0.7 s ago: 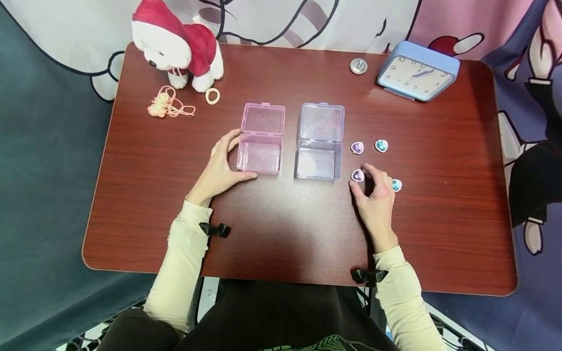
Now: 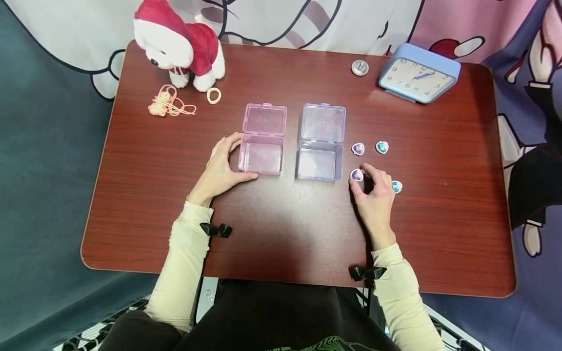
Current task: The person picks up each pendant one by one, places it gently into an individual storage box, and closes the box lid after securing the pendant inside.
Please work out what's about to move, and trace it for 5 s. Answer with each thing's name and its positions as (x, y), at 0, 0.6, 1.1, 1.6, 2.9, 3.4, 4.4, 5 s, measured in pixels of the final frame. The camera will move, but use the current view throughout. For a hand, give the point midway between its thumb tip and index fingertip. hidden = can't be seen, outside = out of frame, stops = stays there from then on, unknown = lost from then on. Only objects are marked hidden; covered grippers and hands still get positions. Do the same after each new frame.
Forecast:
purple heart pendant: (357, 175) (354, 164) (330, 159) (284, 155) (250, 159) stops
right hand: (358, 172) (355, 162) (329, 156) (280, 154) (270, 149) (351, 143) (357, 146) (358, 145)

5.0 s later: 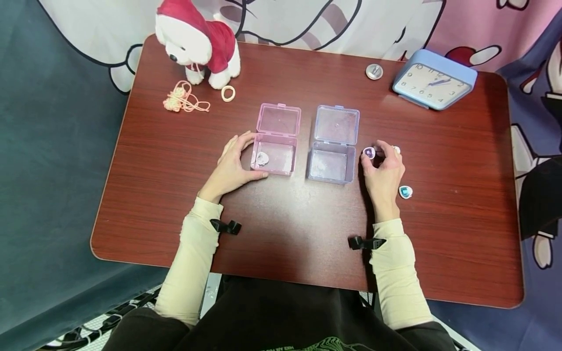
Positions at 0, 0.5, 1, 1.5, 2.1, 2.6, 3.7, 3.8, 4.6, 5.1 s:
purple heart pendant: (369, 153) (361, 146) (318, 148) (301, 150) (286, 151) (281, 157) stops
left hand: (263, 155) (263, 154) (263, 155) (263, 154) (262, 154) (263, 154) (328, 163) (327, 162) (319, 163) (320, 166)
right hand: (370, 148) (362, 141) (318, 144) (299, 145) (284, 147) (305, 145) (409, 184) stops

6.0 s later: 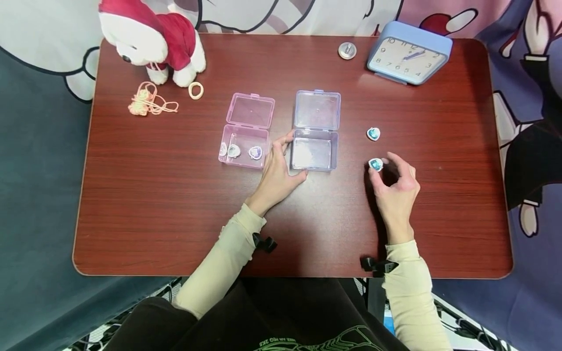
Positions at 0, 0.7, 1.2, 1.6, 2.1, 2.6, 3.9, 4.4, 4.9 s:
turquoise heart pendant: (376, 165) (320, 145) (310, 145) (308, 144) (303, 152) stops
turquoise heart pendant: (373, 134) (373, 134) (373, 134) (373, 134) (373, 134) (373, 134) (372, 133) (368, 133) (358, 135)
right hand: (380, 161) (323, 141) (312, 140) (310, 141) (345, 136) (376, 127) (374, 129) (373, 128) (362, 131)

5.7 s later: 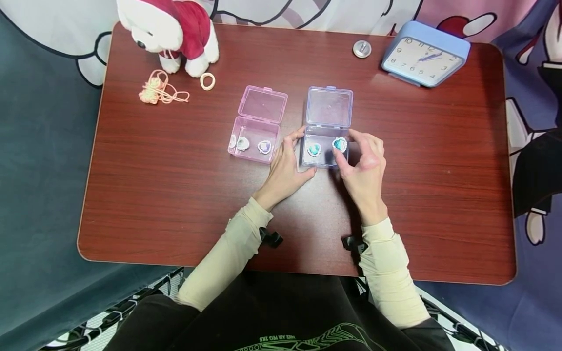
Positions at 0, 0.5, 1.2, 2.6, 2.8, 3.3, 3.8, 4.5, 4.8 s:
left hand: (308, 152) (308, 152) (309, 152) (307, 153) (305, 158) (246, 138) (240, 142) stops
right hand: (342, 139) (340, 139) (355, 111) (338, 147) (339, 146) (338, 145) (338, 145) (290, 96) (282, 89)

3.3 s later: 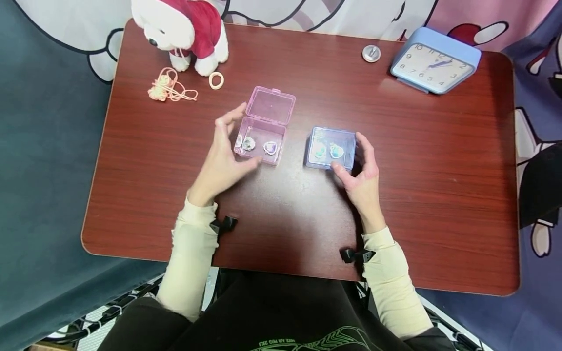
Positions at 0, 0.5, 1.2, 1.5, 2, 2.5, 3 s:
right hand: (345, 149) (345, 149) (299, 98) (291, 91) (287, 86) (269, 131) (263, 139)

